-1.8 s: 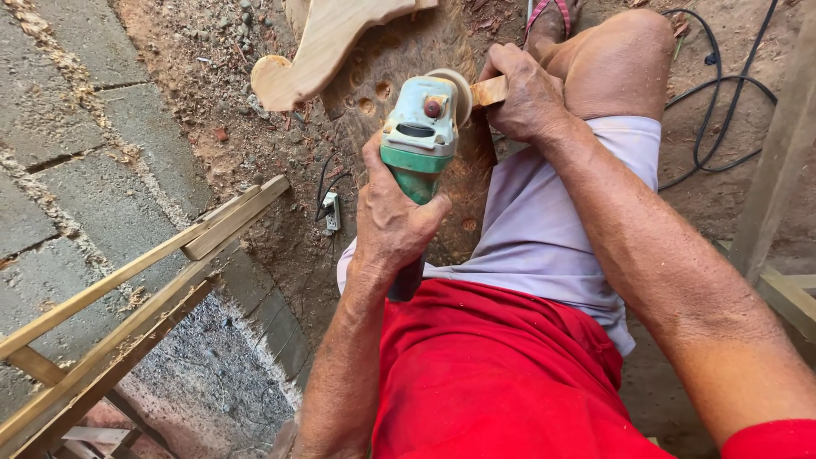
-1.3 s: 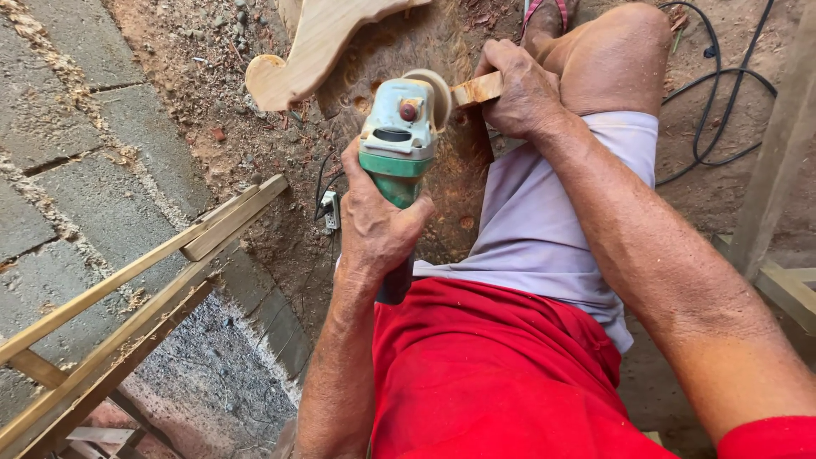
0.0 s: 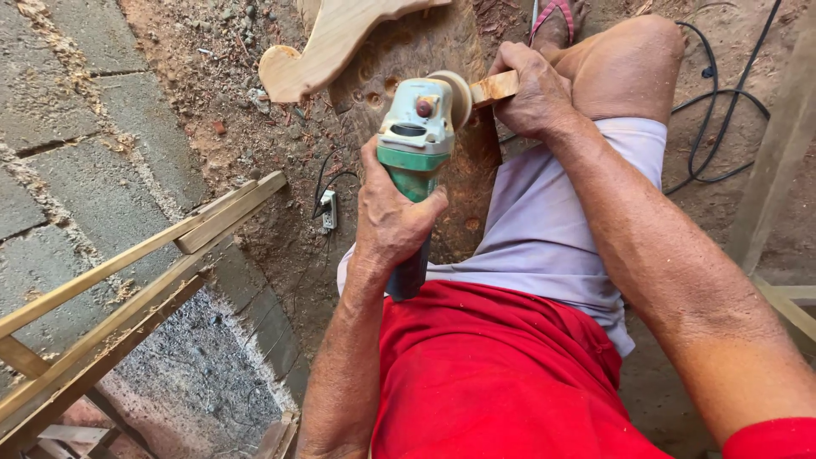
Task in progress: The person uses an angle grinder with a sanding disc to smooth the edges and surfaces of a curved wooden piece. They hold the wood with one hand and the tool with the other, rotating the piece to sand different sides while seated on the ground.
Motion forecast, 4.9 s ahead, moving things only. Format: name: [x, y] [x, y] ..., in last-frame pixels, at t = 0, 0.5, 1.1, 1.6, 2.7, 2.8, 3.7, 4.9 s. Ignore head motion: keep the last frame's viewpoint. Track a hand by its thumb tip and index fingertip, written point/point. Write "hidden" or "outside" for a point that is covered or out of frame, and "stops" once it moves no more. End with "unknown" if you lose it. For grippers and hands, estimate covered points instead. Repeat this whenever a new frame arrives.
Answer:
green and silver angle grinder: [413, 162] [405, 165] [422, 164] [415, 163] [422, 160] [419, 160] [419, 155] [427, 149]
left hand: [440, 189]/[386, 131] [432, 191]/[379, 139] [447, 194]/[394, 129] [440, 195]/[387, 130] [447, 190]/[392, 123] [444, 190]/[388, 125] [445, 186]/[389, 121] [451, 180]/[396, 115]

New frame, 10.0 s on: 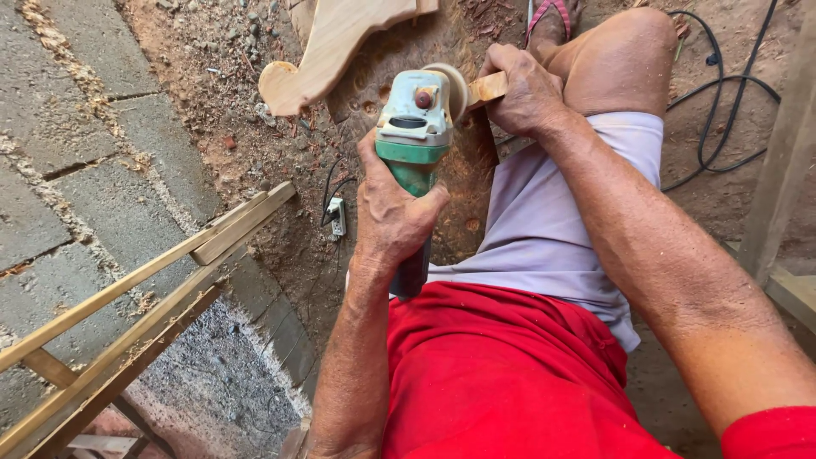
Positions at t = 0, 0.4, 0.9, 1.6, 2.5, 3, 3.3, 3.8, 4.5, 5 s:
green and silver angle grinder: [411, 154] [417, 153] [420, 156] [419, 149] [408, 158] [401, 162] [410, 159] [415, 165] [401, 168] [417, 170]
left hand: [438, 183]/[381, 124] [447, 181]/[390, 123] [449, 187]/[390, 123] [444, 180]/[389, 117] [437, 186]/[382, 134] [430, 188]/[379, 139] [438, 186]/[386, 134] [442, 191]/[388, 137] [432, 192]/[379, 142] [445, 193]/[390, 139]

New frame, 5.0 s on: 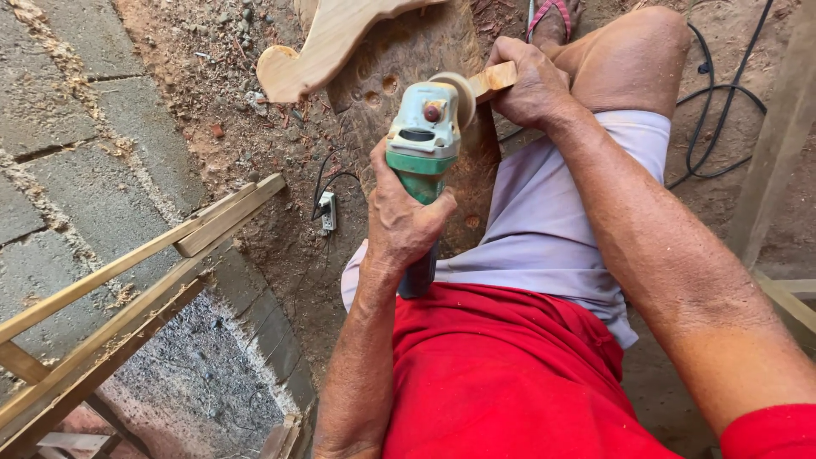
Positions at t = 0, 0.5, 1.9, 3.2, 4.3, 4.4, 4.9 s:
green and silver angle grinder: [420, 166] [410, 160] [424, 147] [422, 162] [418, 148] [423, 147] [412, 152]
left hand: [448, 190]/[393, 133] [441, 188]/[383, 128] [449, 178]/[395, 114] [447, 192]/[392, 126] [444, 181]/[387, 118] [448, 181]/[393, 116] [438, 182]/[381, 123]

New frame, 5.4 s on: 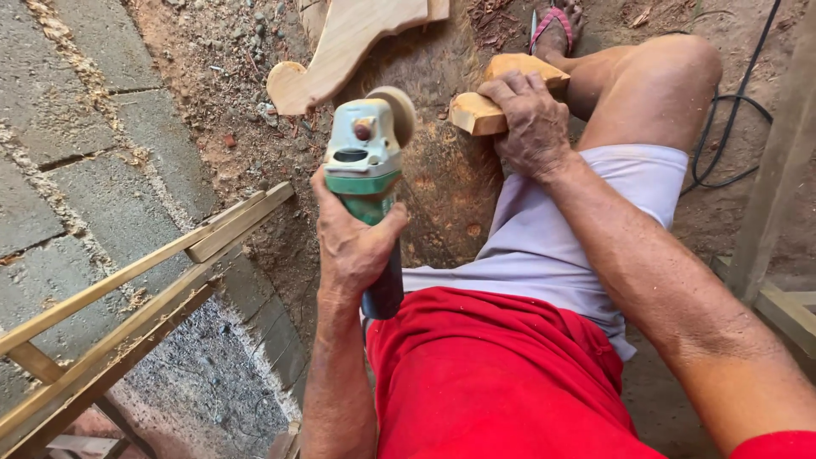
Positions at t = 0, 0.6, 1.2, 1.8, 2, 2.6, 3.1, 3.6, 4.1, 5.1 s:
green and silver angle grinder: [362, 186] [370, 189] [359, 188] [335, 185] [343, 184] [406, 159] [424, 149] [427, 148] [426, 153] [431, 154]
curved wooden piece: [505, 94] [514, 84] [503, 78] [565, 61] [561, 60] [495, 82] [502, 88] stops
left hand: [400, 207]/[342, 161] [403, 207]/[344, 163] [399, 210]/[344, 165] [376, 208]/[319, 162] [384, 206]/[329, 159] [436, 188]/[386, 133] [445, 185]/[398, 117] [451, 184]/[402, 117] stops
right hand: [499, 123]/[483, 92] [494, 129]/[479, 94] [493, 103]/[503, 69] outside [569, 15]/outside [485, 101]/[487, 71] stops

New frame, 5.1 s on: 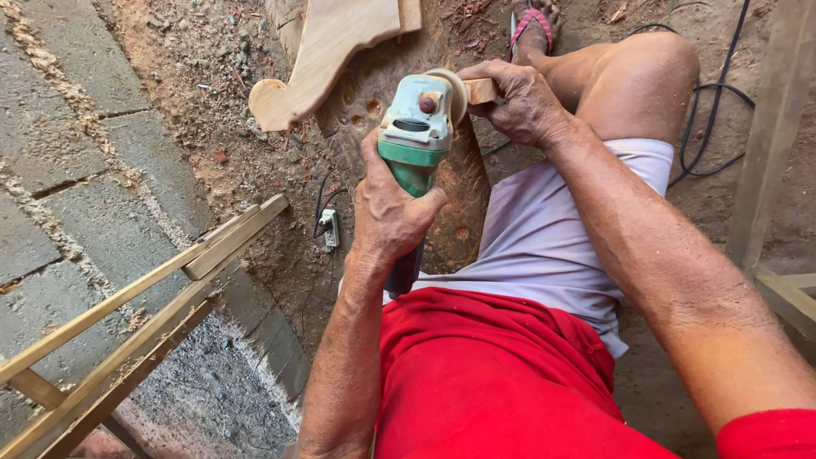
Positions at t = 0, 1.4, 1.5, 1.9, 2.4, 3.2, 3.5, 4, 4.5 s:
green and silver angle grinder: [412, 157] [326, 186] [324, 184] [323, 182] [288, 201] [273, 230] [265, 233] [270, 234] [264, 240]
curved wooden piece: [479, 92] [509, 75] [511, 71] [507, 55] outside [536, 5] [543, 41] [522, 96] [506, 112]
left hand: [438, 188]/[381, 124] [366, 203]/[304, 158] [364, 202]/[302, 158] [363, 201]/[302, 160] [322, 207]/[258, 164] [307, 230]/[252, 201] [299, 234]/[248, 205] [306, 237]/[253, 207] [301, 241]/[248, 212]
right hand: [465, 108]/[460, 77] [494, 21]/outside [503, 13]/outside outside outside outside outside outside [573, 2]/outside

